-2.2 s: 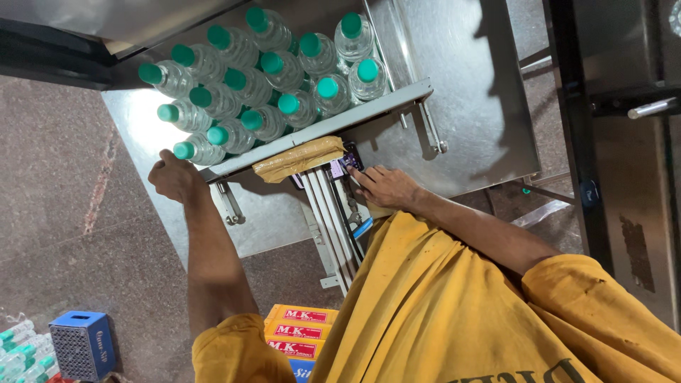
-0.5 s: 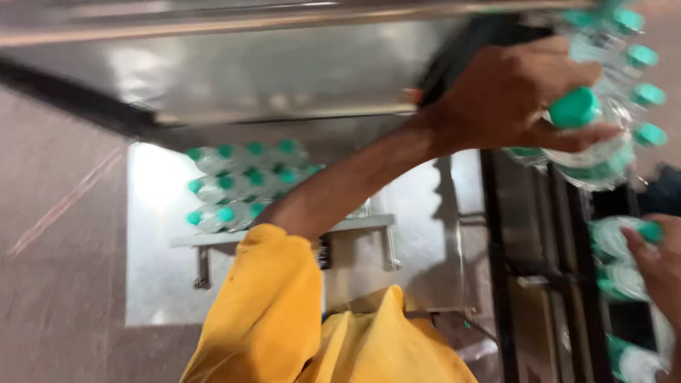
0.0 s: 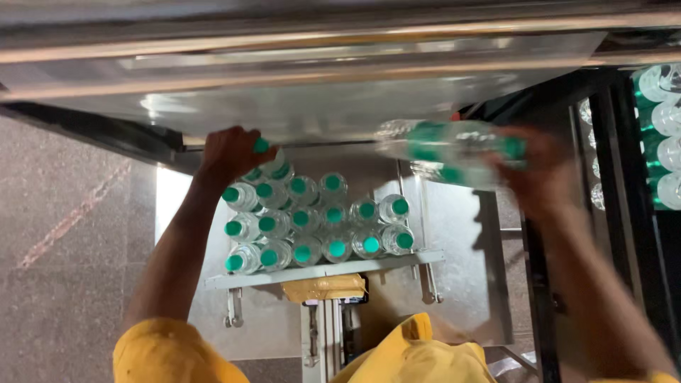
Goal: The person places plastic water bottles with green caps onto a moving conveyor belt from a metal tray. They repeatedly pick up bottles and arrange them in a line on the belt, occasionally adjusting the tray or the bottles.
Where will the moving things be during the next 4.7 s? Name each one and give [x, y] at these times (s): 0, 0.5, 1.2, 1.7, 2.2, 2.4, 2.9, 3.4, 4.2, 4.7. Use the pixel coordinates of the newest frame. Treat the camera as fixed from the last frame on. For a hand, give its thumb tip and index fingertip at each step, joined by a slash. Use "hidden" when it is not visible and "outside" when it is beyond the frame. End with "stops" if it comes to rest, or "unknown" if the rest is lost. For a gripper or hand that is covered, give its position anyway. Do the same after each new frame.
pair of green-capped water bottles: [266, 162] hidden hidden [303, 177] [303, 177] [303, 177] hidden hidden hidden hidden
pair of green-capped water bottles: [452, 151] [423, 195] [423, 195] [423, 195] [423, 195] [423, 195] [423, 195] hidden hidden hidden
pair of green-capped water bottles: hidden outside outside [450, 173] [353, 170] [344, 158] hidden hidden hidden hidden
pair of green-capped water bottles: hidden hidden outside [666, 231] [403, 164] [396, 146] hidden hidden hidden hidden
left hand: [275, 148]/[249, 148] [398, 163]/[380, 130] outside [476, 171]/[454, 153] [380, 173]/[356, 159] [363, 183]/[342, 159] [338, 258]/[317, 246] [358, 255]/[338, 251] [381, 205]/[348, 167] [384, 288]/[380, 277]
right hand: [497, 158]/[502, 143] [407, 209]/[419, 174] [673, 343]/outside [662, 211]/outside [393, 167]/[392, 150] [419, 164]/[419, 143] [455, 301]/[445, 307] [442, 330]/[441, 336] [390, 307]/[382, 281] [388, 291]/[389, 260]

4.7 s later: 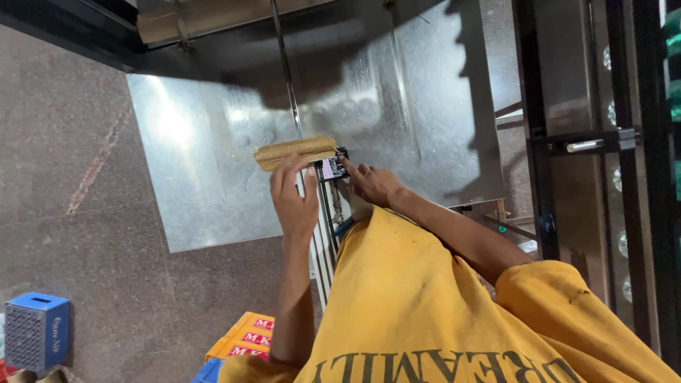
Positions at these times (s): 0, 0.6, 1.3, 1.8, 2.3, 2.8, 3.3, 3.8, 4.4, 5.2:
pair of green-capped water bottles: hidden outside outside [240, 151] [266, 182] stops
pair of green-capped water bottles: hidden hidden [668, 117] [377, 68] [354, 106] [334, 138] [317, 166] stops
pair of green-capped water bottles: hidden hidden hidden hidden hidden outside [459, 84] [261, 164] [247, 161] [225, 157]
pair of green-capped water bottles: hidden hidden hidden hidden hidden [679, 254] outside [369, 154] hidden hidden
pair of green-capped water bottles: hidden hidden hidden hidden hidden hidden hidden hidden [632, 150] [479, 88]
left hand: [310, 170]/[305, 161] outside outside [241, 139]/[225, 142] [431, 89]/[424, 45] outside [441, 91]/[409, 71] [272, 161]/[245, 158] [622, 196]/[673, 162] [477, 119]/[455, 88]
right hand: [351, 185]/[343, 153] [547, 205]/[566, 183] outside [373, 88]/[381, 61] [320, 177]/[319, 155] outside [657, 66]/outside [364, 157]/[359, 136] [578, 260]/[608, 250] [602, 179]/[631, 164]

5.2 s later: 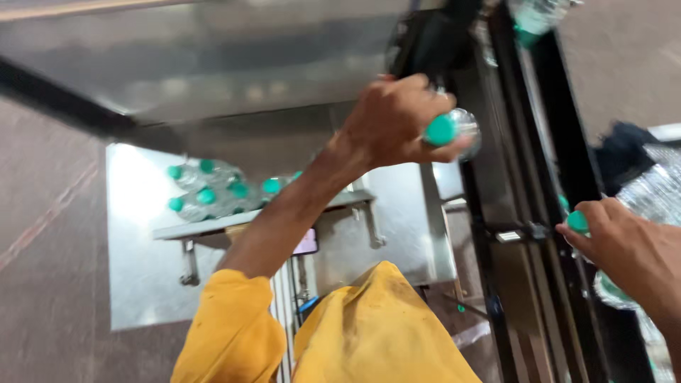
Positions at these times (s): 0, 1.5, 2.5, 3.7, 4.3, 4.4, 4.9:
pair of green-capped water bottles: [447, 132] hidden [162, 195] stops
pair of green-capped water bottles: [609, 266] hidden [207, 181] stops
pair of green-capped water bottles: hidden [601, 322] [220, 178] hidden hidden hidden [124, 187]
pair of green-capped water bottles: hidden outside [279, 126] hidden hidden hidden [149, 172]
pair of green-capped water bottles: hidden hidden hidden [532, 343] [489, 333] [451, 307] [121, 159]
pair of green-capped water bottles: hidden hidden hidden outside [515, 363] [519, 372] [357, 181]
left hand: [447, 150]/[426, 123] [610, 356]/[616, 306] [228, 172]/[211, 172] [516, 363]/[557, 340] [505, 344]/[485, 301] [464, 305]/[446, 258] [140, 149]/[122, 145]
right hand: [565, 223]/[588, 210] outside [290, 138]/[293, 118] outside [516, 377]/[546, 365] [519, 366]/[542, 357] [378, 202]/[380, 176]

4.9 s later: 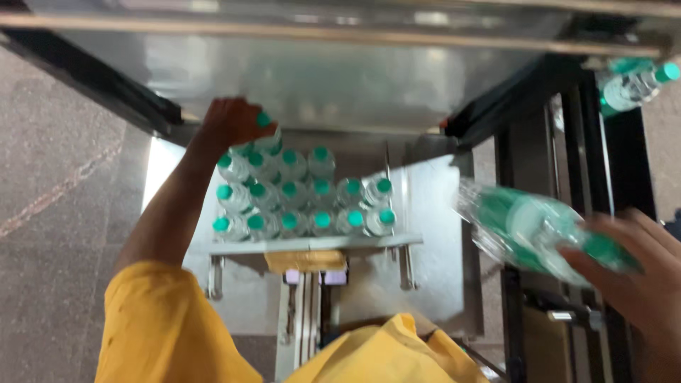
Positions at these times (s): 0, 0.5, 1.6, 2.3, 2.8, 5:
pair of green-capped water bottles: [261, 133] [242, 132] hidden hidden [219, 187] hidden
pair of green-capped water bottles: [527, 229] [349, 155] hidden hidden [335, 215] hidden
pair of green-capped water bottles: hidden hidden outside [493, 287] [289, 183] hidden
pair of green-capped water bottles: hidden hidden outside outside [340, 176] hidden
left hand: [277, 126]/[254, 117] [262, 136]/[235, 131] outside [613, 300]/[549, 256] [305, 187]/[284, 175] outside
right hand: [567, 265]/[576, 235] [345, 171]/[343, 139] outside outside [341, 178]/[347, 158] outside

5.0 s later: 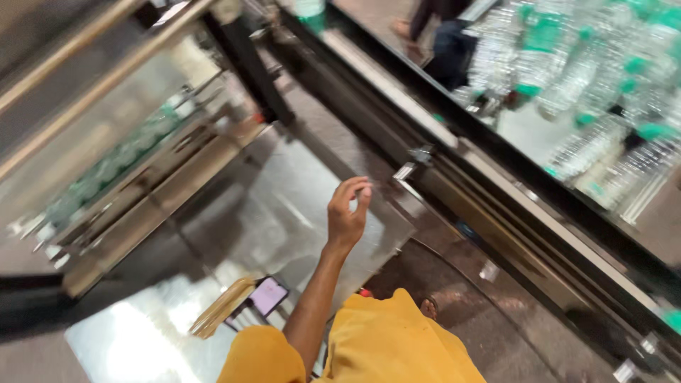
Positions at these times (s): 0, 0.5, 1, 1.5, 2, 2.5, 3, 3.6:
pair of green-capped water bottles: hidden [675, 186] [596, 191] [412, 245] [189, 364] outside hidden hidden
pair of green-capped water bottles: hidden hidden outside [617, 208] [221, 263] [178, 356] hidden hidden
pair of green-capped water bottles: hidden hidden hidden hidden hidden hidden [670, 358] outside
left hand: [368, 190]/[367, 186] [595, 188]/[613, 145] [632, 200]/[587, 170] [407, 239]/[369, 235] [189, 362]/[182, 373] [177, 380]/outside [340, 228]/[337, 206] [571, 281]/[541, 238]
right hand: [596, 266]/[612, 259] outside outside [599, 195]/[612, 177] [246, 270]/[226, 254] [192, 357]/[178, 336] [645, 336]/[658, 329] outside

